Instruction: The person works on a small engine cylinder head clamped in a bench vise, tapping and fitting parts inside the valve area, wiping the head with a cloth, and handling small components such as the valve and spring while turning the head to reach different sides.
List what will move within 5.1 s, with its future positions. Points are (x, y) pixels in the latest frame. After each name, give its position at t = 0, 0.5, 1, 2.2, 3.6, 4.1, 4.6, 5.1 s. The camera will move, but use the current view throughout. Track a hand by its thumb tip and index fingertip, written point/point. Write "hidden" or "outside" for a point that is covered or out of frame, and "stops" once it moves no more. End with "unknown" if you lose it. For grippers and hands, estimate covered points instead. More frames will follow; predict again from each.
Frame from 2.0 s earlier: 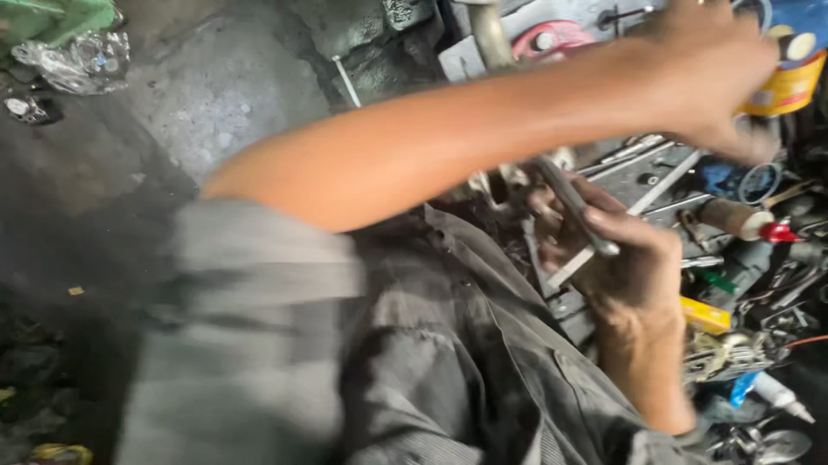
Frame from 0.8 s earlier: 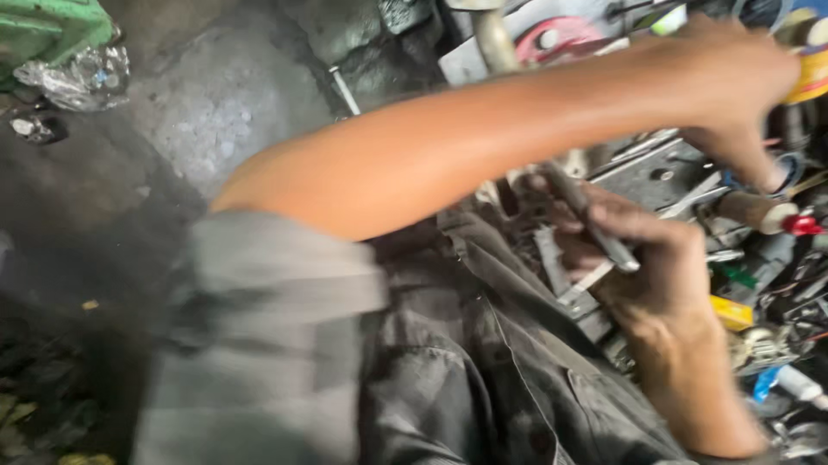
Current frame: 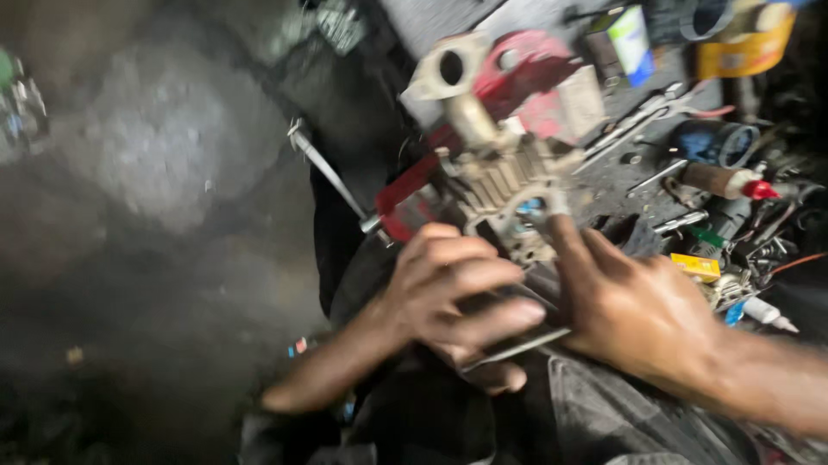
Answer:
T-handle valve seat cutter: (550, 336) (579, 249) (523, 326) (515, 312) (534, 337) (573, 237) (525, 310) (586, 248)
left hand: (534, 366)/(539, 295) (782, 193)/(652, 134) (518, 367)/(494, 300) (507, 392)/(496, 295) (506, 369)/(516, 295) (771, 213)/(685, 129) (505, 349)/(486, 301) (722, 179)/(697, 118)
right hand: (562, 302)/(573, 225) (653, 256)/(643, 203) (564, 262)/(560, 195) (557, 282)/(562, 209) (553, 321)/(571, 211) (624, 265)/(590, 212) (563, 264)/(569, 202) (583, 272)/(561, 228)

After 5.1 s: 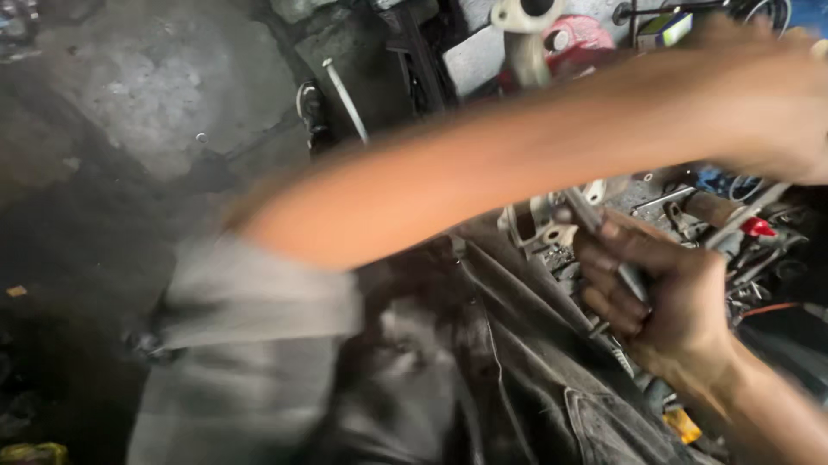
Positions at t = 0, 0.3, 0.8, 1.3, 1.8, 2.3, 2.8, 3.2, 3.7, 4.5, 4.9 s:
T-handle valve seat cutter: (605, 243) (616, 260) (536, 310) (597, 236) (546, 291) (601, 240) (587, 228) (536, 304) (598, 228) (549, 315) (594, 221)
left hand: (753, 193)/(739, 130) (749, 242)/(610, 187) (523, 332)/(517, 277) (714, 227)/(680, 189) (520, 320)/(492, 283) (808, 186)/(787, 113) (574, 299)/(505, 287) (513, 331)/(519, 267) (726, 236)/(685, 188) (539, 343)/(573, 285) (723, 230)/(681, 177)
right hand: (608, 260)/(585, 218) (709, 279)/(738, 229) (585, 261)/(588, 198) (632, 259)/(594, 227) (599, 242)/(597, 184) (624, 243)/(584, 217) (694, 318)/(780, 249) (587, 252)/(592, 193) (633, 253)/(582, 220) (587, 279)/(581, 218) (613, 266)/(591, 222)

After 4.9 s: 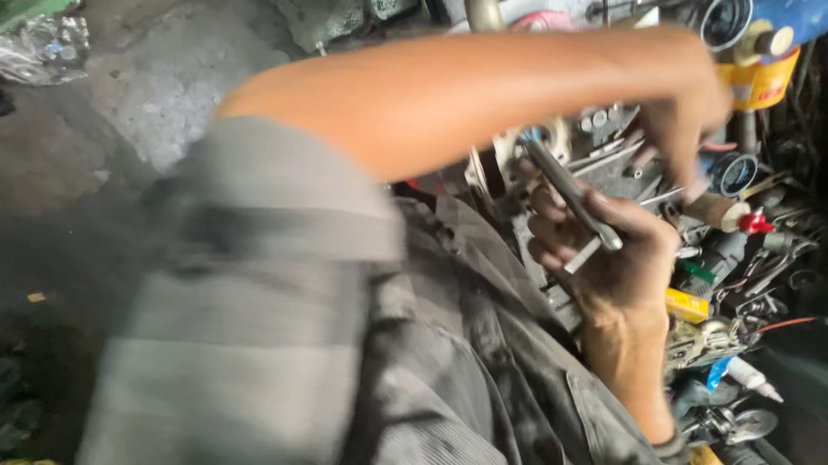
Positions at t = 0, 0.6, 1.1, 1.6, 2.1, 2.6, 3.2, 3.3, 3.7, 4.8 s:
T-handle valve seat cutter: (572, 194) (510, 264) (610, 223) (704, 325) (625, 239) (638, 236) (575, 254) (575, 253) (580, 245) (586, 233)
left hand: (700, 198)/(658, 154) (514, 290)/(513, 245) (689, 202)/(687, 178) (467, 8)/(445, 6) (296, 302)/(291, 294) (465, 204)/(483, 145) (504, 116)/outside (483, 62)/(580, 7) (499, 119)/outside (389, 114)/(318, 40)
right hand: (586, 226)/(566, 190) (563, 206)/(567, 155) (603, 172)/(563, 177) (742, 428)/(713, 397) (602, 254)/(647, 234) (629, 251)/(657, 236) (566, 269)/(594, 247) (567, 271)/(595, 248) (570, 262)/(599, 239) (571, 240)/(611, 222)

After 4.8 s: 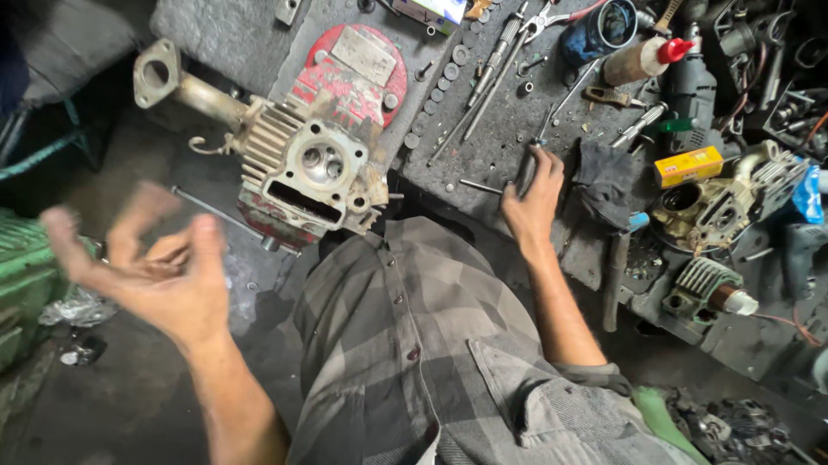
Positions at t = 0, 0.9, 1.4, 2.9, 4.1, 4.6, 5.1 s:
left hand: (202, 217)/(87, 214) (209, 241)/(178, 218) (162, 210)/(141, 186) (141, 137)/(90, 103) unknown
right hand: (517, 184)/(535, 145) (341, 202)/(326, 155) (325, 250)/(319, 190) (516, 175)/(529, 160) (366, 312)/(375, 300) (351, 357)/(365, 339) (432, 293)/(453, 274)

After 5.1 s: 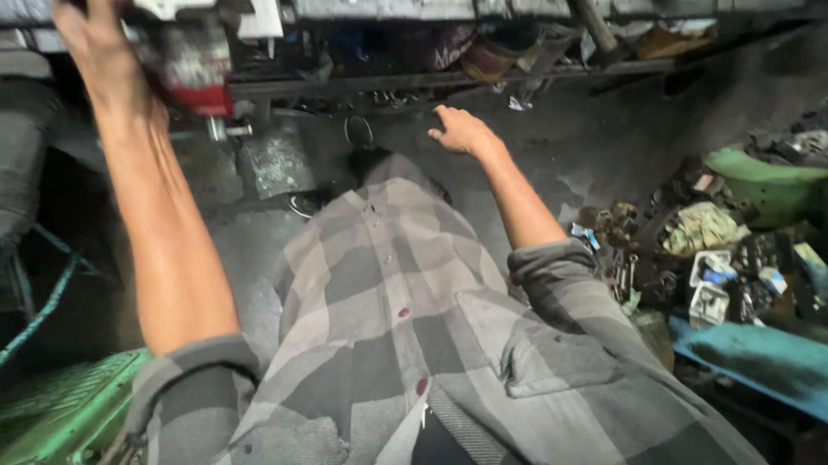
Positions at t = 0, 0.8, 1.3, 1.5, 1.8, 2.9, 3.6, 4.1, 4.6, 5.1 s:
light blue cloth: hidden hidden (497, 62) (571, 34) (486, 81) (408, 7) outside outside outside outside
left hand: outside (127, 49)/(109, 31) (80, 47)/(3, 52) (15, 83)/outside (40, 41)/outside outside (409, 51)/(410, 30) (337, 82)/(342, 64) (308, 97)/(320, 78) (337, 94)/(351, 80)
right hand: (418, 130)/(426, 104) (446, 32)/(455, 29) (522, 70)/(522, 49) (713, 20)/outside (513, 40)/(472, 46) (480, 41)/(475, 33) outside outside outside outside

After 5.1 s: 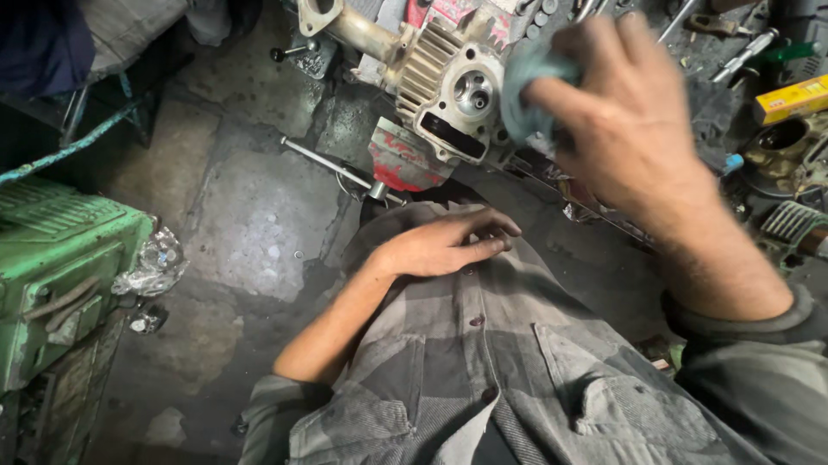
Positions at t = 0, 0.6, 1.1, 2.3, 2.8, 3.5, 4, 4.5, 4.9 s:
light blue cloth: (528, 88) (512, 85) (477, 118) (448, 167) (518, 178) (545, 207) (520, 235) (528, 209) (530, 199)
left hand: (500, 247)/(512, 231) (479, 235)/(493, 218) (484, 236)/(499, 222) (505, 215)/(516, 208) (497, 153)/(530, 164) (539, 222)/(546, 212) (539, 225)/(543, 218) (546, 224)/(552, 219) (542, 218)/(545, 213)
right hand: (549, 129)/(514, 104) (561, 119)/(537, 80) (523, 154)/(498, 125) (490, 192)/(446, 126) (511, 198)/(519, 160) (548, 197)/(541, 199) (525, 252)/(521, 246) (510, 221)/(498, 209) (503, 204)/(502, 191)

